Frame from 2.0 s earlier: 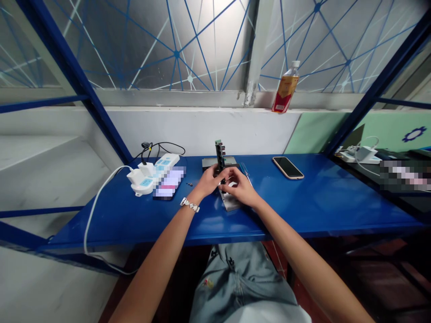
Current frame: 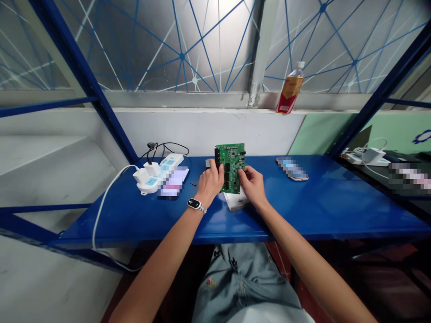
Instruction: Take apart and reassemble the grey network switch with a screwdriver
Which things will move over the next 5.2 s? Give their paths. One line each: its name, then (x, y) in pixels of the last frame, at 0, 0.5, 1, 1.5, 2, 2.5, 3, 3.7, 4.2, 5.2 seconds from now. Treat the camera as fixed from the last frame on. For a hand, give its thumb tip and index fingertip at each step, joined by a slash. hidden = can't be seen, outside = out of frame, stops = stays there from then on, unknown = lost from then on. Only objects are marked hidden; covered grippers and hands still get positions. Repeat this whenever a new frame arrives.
green circuit board: (230, 167) (231, 166) (235, 163) (239, 165) (237, 176) (236, 177) (235, 177) (227, 163) (225, 165) (230, 172)
left hand: (221, 166)/(214, 163) (225, 168)/(215, 163) (223, 167)/(219, 163) (218, 167)/(224, 162) (228, 177)/(234, 170) (235, 181)/(232, 170) (232, 174)/(231, 166) (222, 164)/(221, 164) (233, 171)/(229, 171) (229, 169)/(224, 173)
right hand: (238, 170)/(238, 176) (240, 168)/(242, 175) (242, 166)/(243, 173) (253, 169)/(244, 172) (235, 174)/(237, 174) (242, 181)/(242, 173) (240, 180)/(239, 170) (231, 180)/(229, 167) (224, 188)/(227, 162) (236, 170)/(232, 180)

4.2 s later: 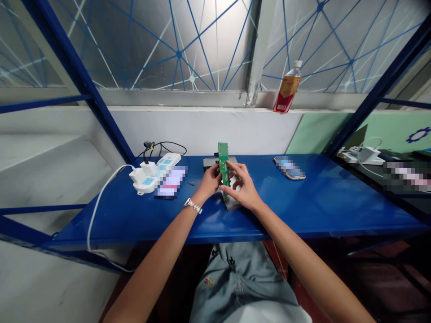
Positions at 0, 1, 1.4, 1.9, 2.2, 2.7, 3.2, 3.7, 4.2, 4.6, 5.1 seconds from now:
green circuit board: (224, 164) (228, 171) (229, 172) (230, 174) (232, 172) (236, 164) (234, 177) (234, 174) (230, 175) (228, 174) (226, 170)
left hand: (231, 170)/(227, 171) (227, 168)/(222, 172) (225, 166)/(221, 173) (231, 169)/(225, 178) (233, 172)/(226, 176) (235, 179)/(223, 176) (234, 186)/(228, 177) (225, 165)/(224, 168) (230, 170)/(232, 169) (229, 170)/(225, 164) (220, 171)/(220, 167)
right hand: (222, 187)/(226, 161) (235, 169)/(230, 179) (231, 172)/(233, 177) (230, 173)/(232, 178) (232, 172)/(230, 172) (241, 167)/(236, 171) (234, 173)/(236, 172) (236, 173)/(239, 167) (232, 176)/(235, 168) (233, 174)/(232, 170) (240, 175)/(237, 165)

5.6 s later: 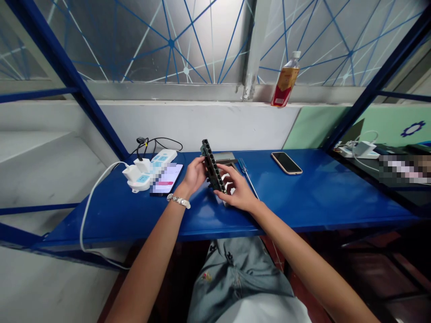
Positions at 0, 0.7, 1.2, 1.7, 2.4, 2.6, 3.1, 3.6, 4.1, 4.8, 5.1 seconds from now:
green circuit board: (212, 167) (209, 171) (222, 171) (226, 184) (229, 186) (232, 185) (233, 185) (223, 185) stops
left hand: (206, 156)/(216, 158) (201, 154)/(212, 152) (212, 160)/(209, 153) (216, 170)/(216, 167) (216, 174)/(216, 169) (216, 174)/(217, 170) (214, 174)/(216, 170) (202, 165)/(205, 165) (190, 173)/(191, 172) (191, 180)/(190, 180) (192, 179)/(191, 180)
right hand: (217, 193)/(217, 166) (213, 200)/(211, 170) (234, 178)/(233, 167) (237, 180)/(240, 181) (243, 184)/(240, 182) (245, 182)/(243, 178) (251, 192)/(248, 183) (235, 190)/(239, 185) (232, 180)/(229, 176) (231, 178)/(231, 171) (229, 174)/(231, 168)

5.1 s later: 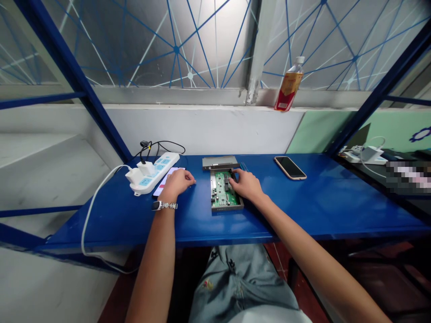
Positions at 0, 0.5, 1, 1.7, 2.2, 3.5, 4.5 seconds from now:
blue-handled screwdriver: (245, 168) (252, 183) (258, 160) (255, 165) (255, 165) (251, 142) (232, 149)
small screw: (195, 183) (212, 170) (217, 169) (217, 167) (218, 167) (231, 171) hidden
left hand: (194, 183)/(193, 183) (211, 173)/(212, 174) (217, 170)/(218, 170) (217, 165)/(216, 170) (217, 166)/(217, 168) (229, 166)/(230, 169) (226, 170)/(225, 176)
right hand: (231, 178)/(234, 172) (249, 181)/(253, 183) (253, 157)/(251, 163) (250, 162)/(245, 165) (251, 162)/(246, 165) (245, 142)/(242, 154) (226, 155)/(224, 158)

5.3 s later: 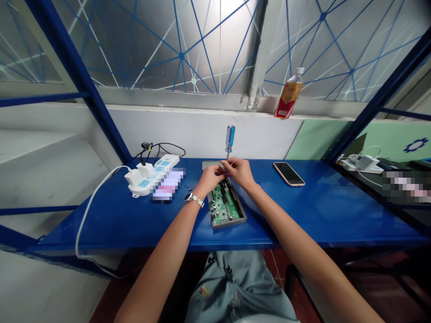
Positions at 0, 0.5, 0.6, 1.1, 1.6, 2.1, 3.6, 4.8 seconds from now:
right hand: (222, 162)/(225, 170) (225, 166)/(224, 167) (225, 166)/(224, 167) (224, 165)/(222, 164) (223, 165)/(227, 168) (225, 164)/(223, 166) (222, 162)/(228, 165) (221, 151)/(227, 150)

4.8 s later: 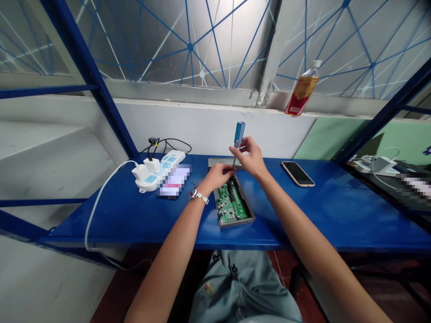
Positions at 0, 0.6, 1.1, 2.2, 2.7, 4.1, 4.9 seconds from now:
blue-handled screwdriver: (237, 148) (238, 148) (236, 149) (230, 158) (229, 160) (243, 153) (228, 149)
small screw: hidden hidden hidden (210, 173) (209, 173) (214, 176) (221, 177)
left hand: (235, 172)/(237, 173) (234, 173)/(236, 173) (234, 174)/(234, 174) (211, 175)/(208, 176) (210, 176)/(206, 176) (213, 178)/(214, 178) (221, 177)/(222, 176)
right hand: (231, 148)/(237, 147) (230, 147)/(233, 151) (231, 149)/(230, 149) (228, 156)/(227, 159) (227, 157)/(226, 160) (247, 145)/(246, 149) (223, 156)/(222, 158)

